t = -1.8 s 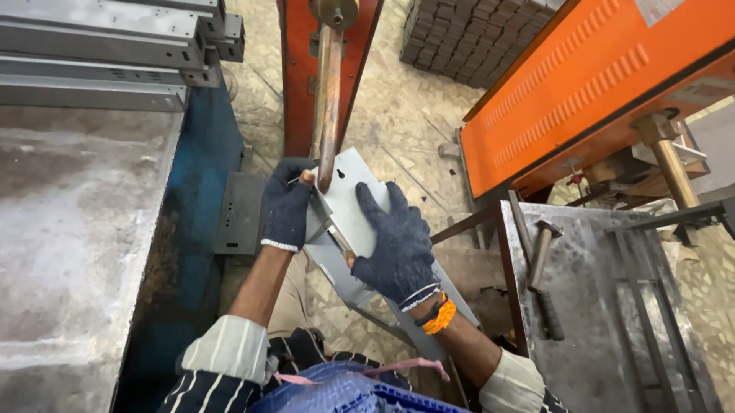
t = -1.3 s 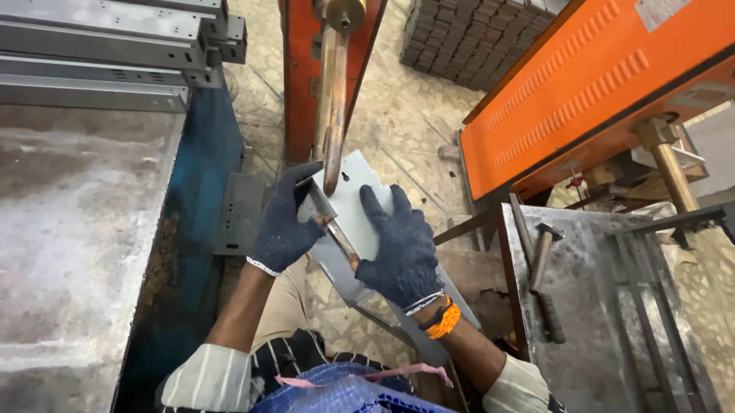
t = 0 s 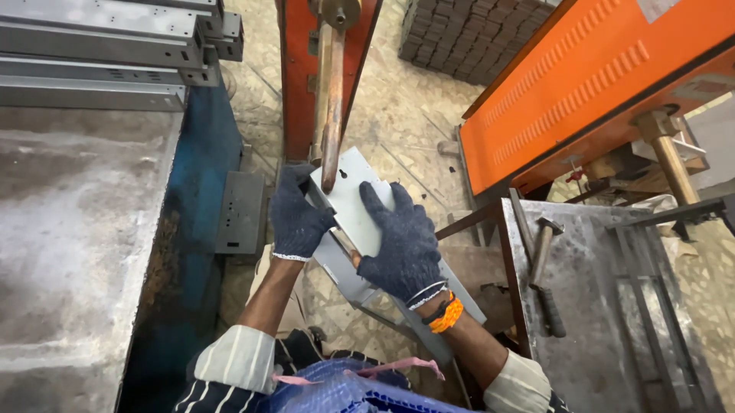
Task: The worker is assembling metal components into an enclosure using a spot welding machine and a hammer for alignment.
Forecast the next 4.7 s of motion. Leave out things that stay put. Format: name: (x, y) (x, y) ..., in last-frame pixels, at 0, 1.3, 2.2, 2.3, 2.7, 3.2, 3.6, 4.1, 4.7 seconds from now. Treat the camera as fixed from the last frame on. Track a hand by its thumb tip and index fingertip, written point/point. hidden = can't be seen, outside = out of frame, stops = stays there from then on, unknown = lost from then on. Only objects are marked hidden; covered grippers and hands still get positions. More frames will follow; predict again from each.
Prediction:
grey sheet-metal enclosure frame: (388, 258) (388, 247) (383, 245) (383, 245) (383, 246) (387, 242) (392, 241) (394, 240) (385, 261)
small flat metal strip: (320, 197) hidden hidden hidden hidden (326, 201) (326, 207) stops
left hand: (343, 208)/(313, 172) (339, 195)/(307, 162) (338, 190)/(303, 157) (339, 187)/(302, 156) (338, 194)/(305, 157) (349, 211)/(314, 171) (348, 219)/(312, 182) (349, 218)/(311, 182) (346, 222)/(317, 178)
right hand: (355, 257)/(365, 183) (351, 247)/(361, 174) (345, 247)/(357, 171) (343, 245)/(358, 172) (345, 245)/(358, 174) (366, 252)/(366, 183) (372, 249)/(363, 186) (373, 253)/(367, 187) (363, 261)/(370, 193)

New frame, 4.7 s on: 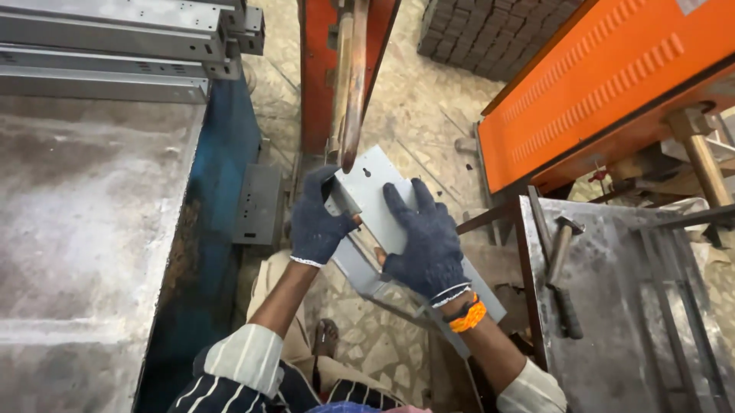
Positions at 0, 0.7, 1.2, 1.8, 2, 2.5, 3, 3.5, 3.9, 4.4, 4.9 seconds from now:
grey sheet-metal enclosure frame: (402, 252) (371, 257) (402, 288) (420, 294) (409, 280) (413, 289) (390, 268) (387, 274) (372, 273) (398, 261) (392, 246)
hammer: (560, 249) (560, 249) (560, 249) (560, 249) (560, 249) (560, 249) (560, 249) (560, 249) (560, 249) (560, 233) (572, 293)
small flat metal strip: (347, 202) hidden hidden (349, 215) (356, 209) (383, 203) (439, 232) (397, 229) (379, 216) (389, 198) (379, 186)
left hand: (363, 214)/(335, 170) (356, 217)/(340, 168) (323, 239)/(343, 207) (336, 224)/(340, 228) (341, 219)/(344, 229) (374, 219)/(370, 226) (426, 256)/(428, 240) (384, 249)/(384, 243) (369, 236)/(363, 236) (379, 227)/(376, 231) (368, 213)/(367, 216)
right hand: (380, 253)/(388, 185) (354, 246)/(408, 178) (374, 285)/(428, 209) (432, 327)/(509, 241) (467, 335)/(544, 249) (523, 322)/(567, 240) (441, 284)/(443, 258) (437, 294)/(447, 280) (580, 235)/(586, 228) (543, 246)/(560, 245) (578, 277)/(556, 270)

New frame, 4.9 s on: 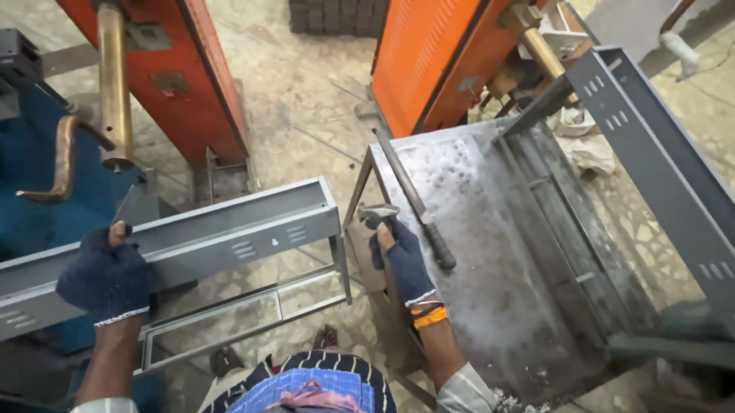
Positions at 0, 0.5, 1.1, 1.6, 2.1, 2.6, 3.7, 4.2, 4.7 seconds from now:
grey sheet-metal enclosure frame: (178, 264) (150, 279) (147, 274) (143, 285) (116, 300) (125, 308) (79, 381) (1, 365) (16, 317)
hammer: (388, 243) (367, 239) (365, 238) (398, 173) (393, 189) stops
small flat metal strip: (126, 206) (135, 205) (127, 211) (131, 218) (186, 231) outside (91, 259) outside outside
left hand: (118, 241)/(126, 244) (125, 223)/(128, 233) (118, 230)/(125, 244) (124, 232)/(127, 247) (184, 250)/(174, 248) outside (66, 274)/(86, 292) outside outside
right hand: (383, 226)/(372, 224) (367, 213)/(351, 217) (356, 208)/(344, 217) (388, 186)/(401, 168) (191, 303)/(183, 273) (216, 291)/(236, 281) (181, 307)/(190, 276) (66, 295)/(110, 216) (50, 260)/(101, 188)

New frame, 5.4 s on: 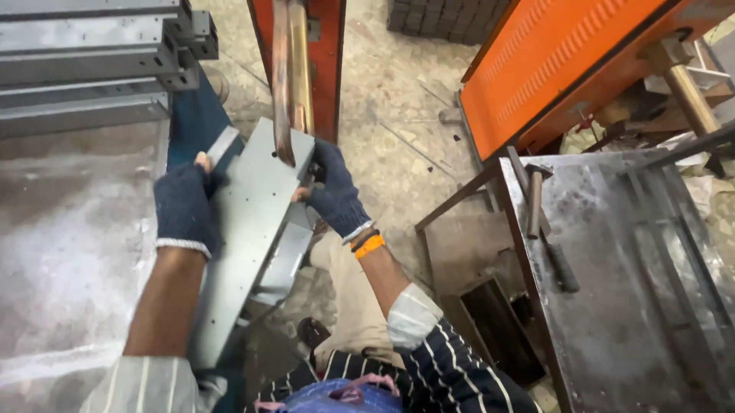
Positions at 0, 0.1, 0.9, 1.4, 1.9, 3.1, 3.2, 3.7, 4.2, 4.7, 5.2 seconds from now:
grey sheet-metal enclosure frame: (247, 241) (248, 238) (249, 252) (250, 249) (251, 249) (248, 252) (246, 254) (245, 258) (247, 264) stops
small flat metal strip: (222, 146) (223, 143) (279, 214) (320, 161) hidden hidden hidden hidden hidden hidden hidden
left hand: (201, 155)/(214, 175) (205, 155)/(220, 173) (259, 210)/(239, 163) (265, 185)/(248, 148) (266, 183)/(250, 153) (265, 180)/(248, 155) (262, 186)/(249, 154) (261, 192)/(242, 162) (263, 200)/(247, 176) stops
right hand: (288, 195)/(310, 141) (287, 197)/(312, 140) (290, 221)/(298, 218) (334, 172)/(329, 161) (315, 152)/(304, 142) (282, 191)/(308, 146) (277, 193)/(305, 148) (279, 198)/(303, 154) (296, 211)/(305, 159) (306, 176)/(300, 165) (308, 176)/(303, 165)

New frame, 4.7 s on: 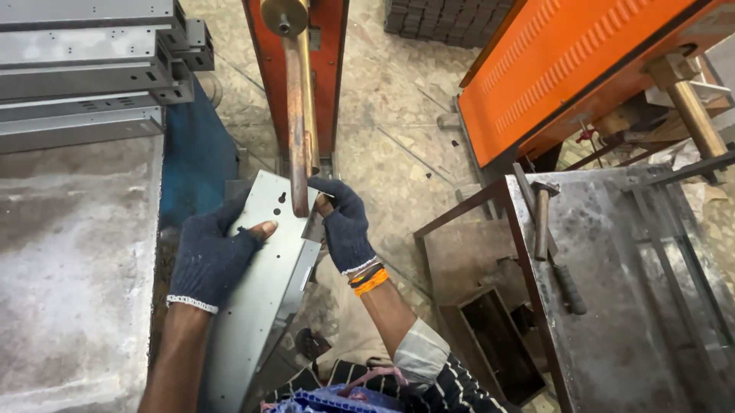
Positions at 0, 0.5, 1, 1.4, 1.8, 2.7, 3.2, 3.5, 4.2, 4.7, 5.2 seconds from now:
grey sheet-metal enclosure frame: (255, 293) (251, 294) (249, 296) (250, 292) (250, 292) (252, 280) (197, 266) (188, 271) (210, 314) (249, 347) (375, 350)
small flat metal strip: hidden hidden hidden hidden hidden hidden hidden hidden hidden (378, 236) (453, 262)
left hand: (270, 224)/(254, 193) (268, 224)/(251, 195) (267, 226)/(250, 196) (268, 226)/(250, 196) (268, 226)/(251, 193) (270, 204)/(261, 176) (261, 191)/(251, 172) (257, 195)/(244, 184) (246, 204)/(243, 221) (289, 233)/(283, 248) (449, 274)/(437, 276)
right hand: (314, 196)/(308, 184) (316, 195)/(311, 184) (281, 252)/(307, 185) (289, 233)/(314, 185) (291, 232)/(313, 183) (298, 219)/(324, 172) (311, 256)/(318, 190) (308, 271)/(318, 203) (320, 264)/(331, 216) (395, 249)/(393, 239) (501, 285)/(490, 271)

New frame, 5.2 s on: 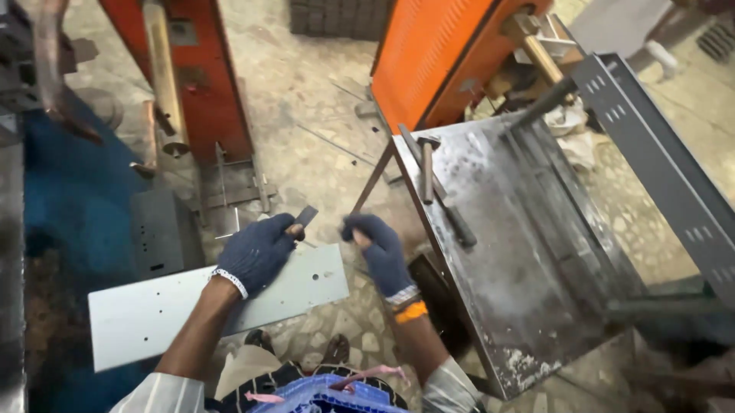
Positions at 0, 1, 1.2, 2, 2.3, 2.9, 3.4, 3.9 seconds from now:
grey sheet-metal enclosure frame: (218, 304) (438, 263) (511, 236) (599, 188) stops
small flat metal strip: (304, 218) (329, 175) (367, 198) (456, 196) (458, 204) (401, 205) (246, 244) hidden
left hand: (297, 228)/(295, 235) (315, 190)/(323, 185) (354, 206)/(363, 203) (444, 200)/(448, 198) (447, 208)/(453, 205) (394, 214)/(401, 204) (264, 248)/(262, 259) (32, 276)/(27, 296)
right hand: (356, 231)/(347, 222) (423, 218)/(452, 238) (485, 184)/(515, 203) (569, 165)/(591, 154) (575, 162)/(593, 150) (502, 161)/(524, 145) (240, 220)/(231, 224) (182, 288)/(187, 286)

